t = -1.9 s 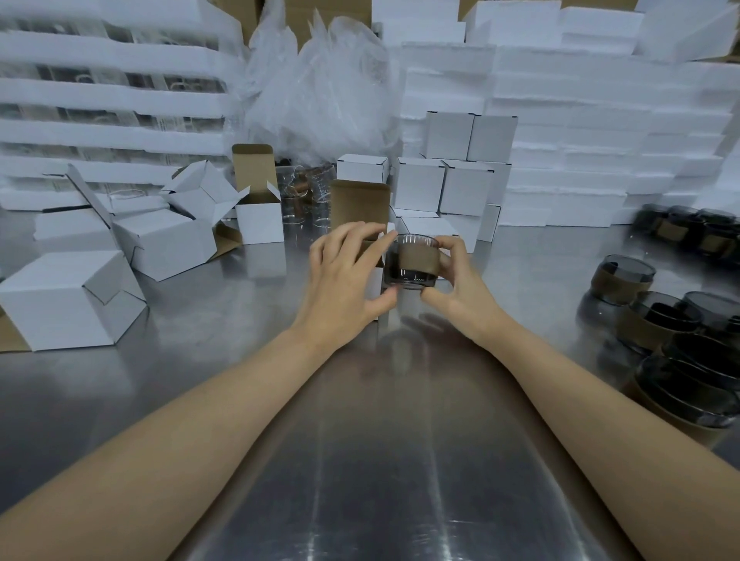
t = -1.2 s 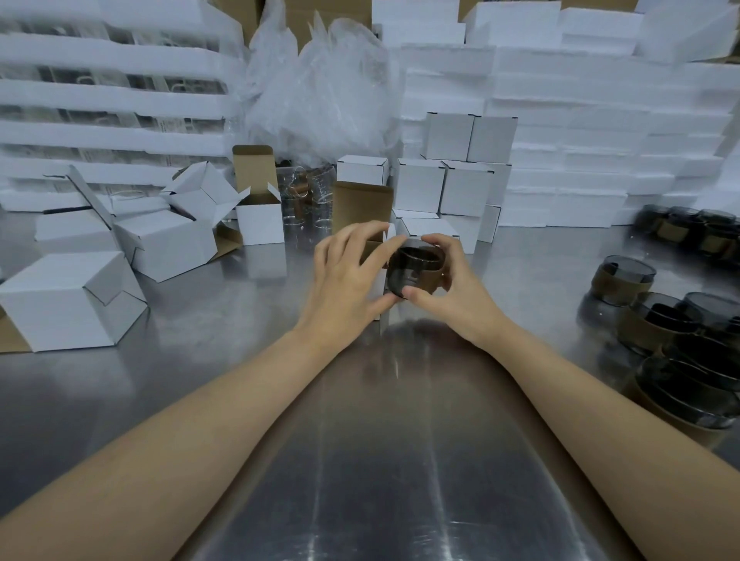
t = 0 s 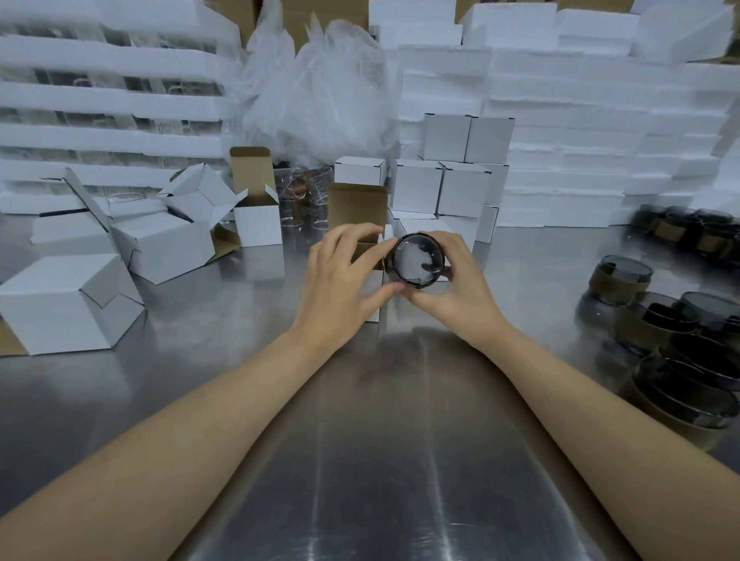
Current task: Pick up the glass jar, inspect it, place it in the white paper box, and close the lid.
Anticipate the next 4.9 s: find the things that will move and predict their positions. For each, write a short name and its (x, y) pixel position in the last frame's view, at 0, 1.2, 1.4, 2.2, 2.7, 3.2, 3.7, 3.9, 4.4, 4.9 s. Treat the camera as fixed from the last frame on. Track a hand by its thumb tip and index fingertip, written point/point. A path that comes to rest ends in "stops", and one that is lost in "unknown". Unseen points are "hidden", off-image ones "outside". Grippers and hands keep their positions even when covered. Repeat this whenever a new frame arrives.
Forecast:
smoked glass jar with brown sleeve: (417, 259) (432, 249) (449, 237) (389, 241) (386, 265) hidden hidden hidden hidden hidden
small white paper box: (360, 264) (359, 275) (369, 278) (393, 296) (393, 295) (394, 294) (391, 294) (392, 294) (387, 285) (386, 258)
left hand: (397, 279)/(388, 237) (333, 232)/(326, 223) (344, 235)/(339, 229) (358, 252)/(354, 217) (361, 251)/(356, 217) (364, 260)/(382, 268) (365, 251)/(364, 245) (359, 246)/(377, 255) (367, 265)/(373, 249) (387, 254)/(344, 207)
right hand: (399, 286)/(414, 238) (450, 242)/(453, 250) (471, 216)/(471, 234) (398, 217)/(411, 246) (373, 262)/(395, 269) (409, 265)/(405, 232) (399, 253)/(388, 246) (402, 253)/(392, 249) (389, 287)/(380, 259) (378, 293)/(402, 228)

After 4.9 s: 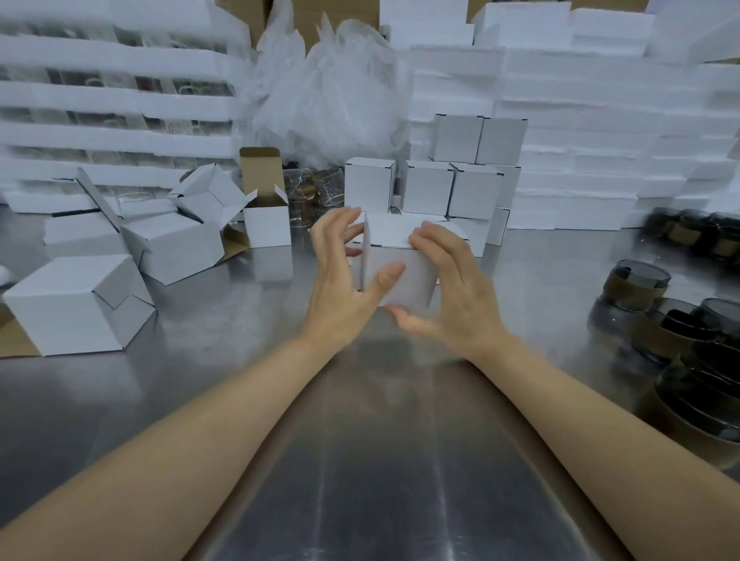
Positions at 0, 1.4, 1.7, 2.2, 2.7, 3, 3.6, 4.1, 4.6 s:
small white paper box: (400, 261) (381, 199) stops
small white paper box: (266, 219) (266, 219) (266, 219) (272, 215) (288, 226) (327, 226) (409, 248) (410, 262) (403, 283)
left hand: (400, 257)/(357, 209) (320, 282)/(313, 289) (313, 257)/(304, 250) (279, 230)/(274, 205) (297, 260)/(294, 253) (349, 258)/(340, 255) (416, 285)/(408, 284) (394, 259)/(378, 225) (374, 255)/(365, 230)
right hand: (391, 296)/(416, 231) (402, 293)/(407, 305) (402, 294)/(405, 306) (401, 290)/(397, 303) (412, 296)/(403, 309) (408, 298)/(391, 279) (406, 285)/(423, 211) (399, 293)/(449, 227) (408, 290)/(433, 257)

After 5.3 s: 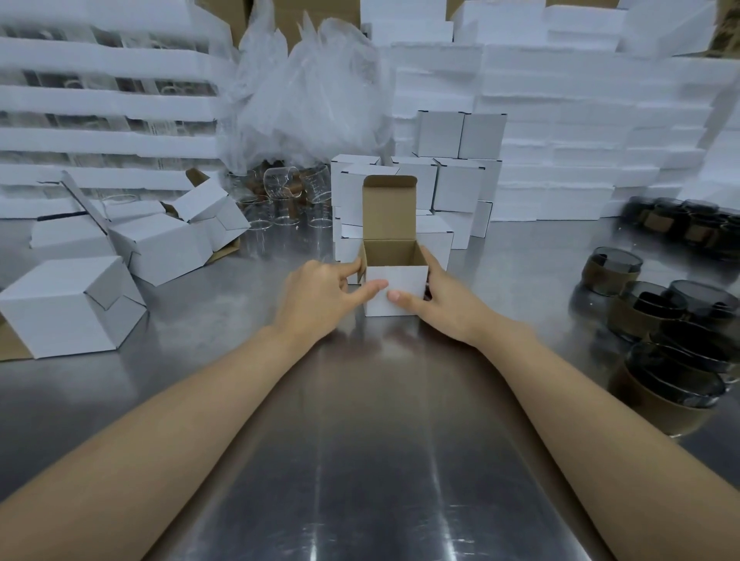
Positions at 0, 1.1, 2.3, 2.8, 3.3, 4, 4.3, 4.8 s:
small white paper box: (393, 276) (407, 277) (402, 278) (406, 291) stops
smoked glass jar with brown sleeve: (665, 390) (610, 375) (486, 303) (423, 264) (406, 259) (372, 246) (371, 249) (388, 241)
smoked glass jar with brown sleeve: (644, 312) (592, 299) (474, 254) (474, 254) (474, 254) (474, 254) (474, 254) hidden
left hand: (383, 277)/(363, 262) (386, 274)/(366, 251) (383, 278)/(374, 255) (399, 278)/(382, 217) (402, 289)/(382, 230) (389, 266)/(366, 222) (386, 267)/(369, 224) (387, 266)/(359, 202)
right hand: (385, 291)/(398, 248) (565, 300)/(594, 285) (462, 275)/(493, 287) (428, 205)/(427, 236) (439, 220)/(417, 212) (367, 279)/(377, 204) (362, 283)/(371, 206) (394, 273)/(400, 209)

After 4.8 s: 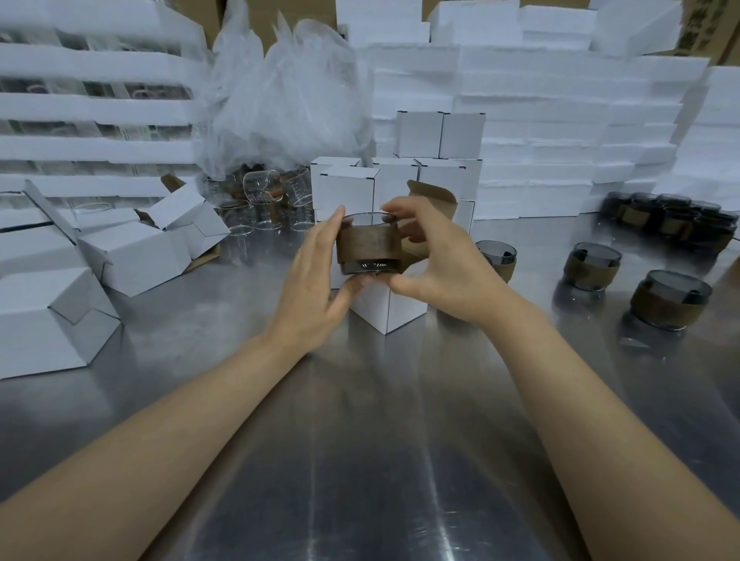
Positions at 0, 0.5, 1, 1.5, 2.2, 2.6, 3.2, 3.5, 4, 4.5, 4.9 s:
small white paper box: (388, 293) (399, 291) (400, 290) (400, 292) (399, 289) (405, 292) (400, 288) (394, 289) (386, 288) (373, 280) (373, 281)
smoked glass jar with brown sleeve: (369, 243) (383, 241) (391, 239) (377, 237) (408, 228) (409, 239) (394, 246) (390, 261) (385, 267) (373, 260) (376, 261)
smoked glass jar with brown sleeve: (458, 294) (458, 294) (458, 294) (458, 294) (458, 294) (458, 294) (458, 294) (458, 294) (464, 280) (463, 284) (438, 289)
left hand: (368, 269)/(337, 204) (365, 283)/(359, 256) (368, 273)/(357, 252) (360, 267)/(349, 239) (353, 279)/(369, 260) (367, 271)/(371, 272) (347, 273)/(365, 270) (344, 272)/(362, 267) (378, 278)/(357, 268) (363, 275)/(351, 261) (381, 286)/(362, 252)
right hand: (376, 276)/(379, 211) (400, 272)/(396, 217) (403, 267)/(403, 209) (383, 264)/(388, 201) (391, 259)/(422, 204) (403, 276)/(421, 215) (411, 259)/(416, 243) (415, 260)/(406, 265) (490, 250)/(465, 245) (468, 278)/(453, 258) (435, 273)/(421, 263)

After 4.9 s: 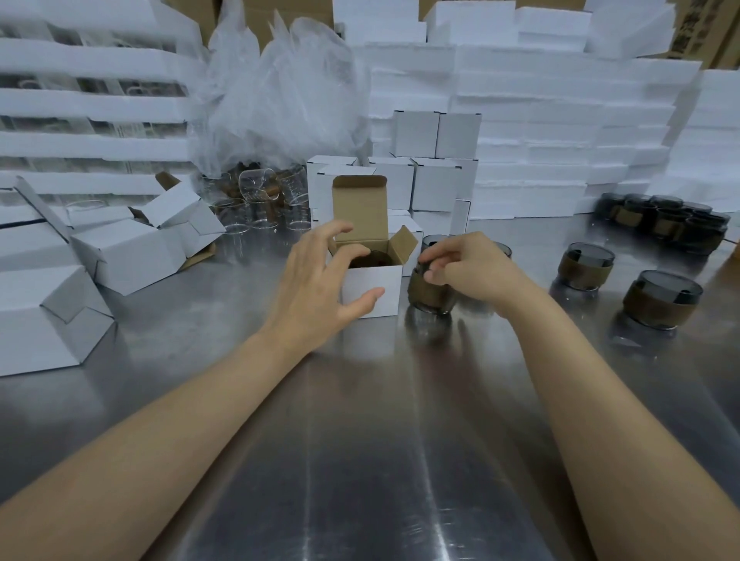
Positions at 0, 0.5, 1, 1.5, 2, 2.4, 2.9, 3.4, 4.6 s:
small white paper box: (369, 280) (367, 283) (367, 283) (362, 281) (362, 288) (362, 289) (362, 290) (345, 285) (273, 283)
smoked glass jar with brown sleeve: (434, 288) (423, 298) (411, 306) (451, 280) stops
left hand: (377, 285)/(358, 251) (401, 311)/(382, 250) (403, 324)/(389, 267) (369, 284)/(316, 216) (348, 250)/(357, 267) (349, 261)/(330, 233) (354, 253)/(362, 252) (325, 264)/(339, 262) (285, 252)/(259, 253)
right hand: (430, 272)/(417, 263) (424, 275)/(418, 268) (408, 287)/(412, 268) (460, 276)/(448, 270) (382, 255)/(379, 258) (386, 258)/(378, 227) (374, 254)/(366, 248) (358, 278)/(355, 267) (352, 307)/(339, 261)

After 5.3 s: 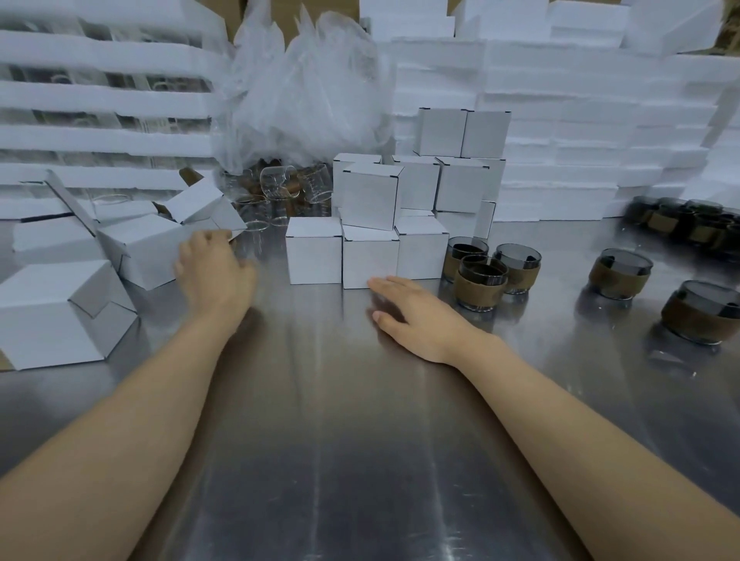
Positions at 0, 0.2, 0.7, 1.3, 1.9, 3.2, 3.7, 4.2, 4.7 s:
smoked glass jar with brown sleeve: (480, 285) (480, 285) (480, 285) (480, 285) (480, 285) (480, 285) (477, 284) (470, 237) (412, 262)
small white paper box: (148, 249) (148, 249) (161, 235) (184, 253) (283, 177) (390, 280) stops
small white paper box: (206, 208) (206, 208) (217, 204) (255, 234) stops
left hand: (233, 259)/(220, 232) (200, 254)/(170, 232) (212, 238)/(187, 242) (222, 238)/(186, 233) (283, 169)/(234, 154) (351, 250)/(361, 262) (386, 263)/(355, 239) (389, 268)/(379, 244) (419, 292)/(386, 218)
right hand: (375, 309)/(368, 276) (375, 309)/(368, 280) (377, 312)/(373, 308) (376, 312)/(379, 317) (373, 305)/(370, 266) (386, 285)/(398, 279) (456, 292)/(482, 269) (450, 221)/(467, 225) (406, 251)/(417, 230)

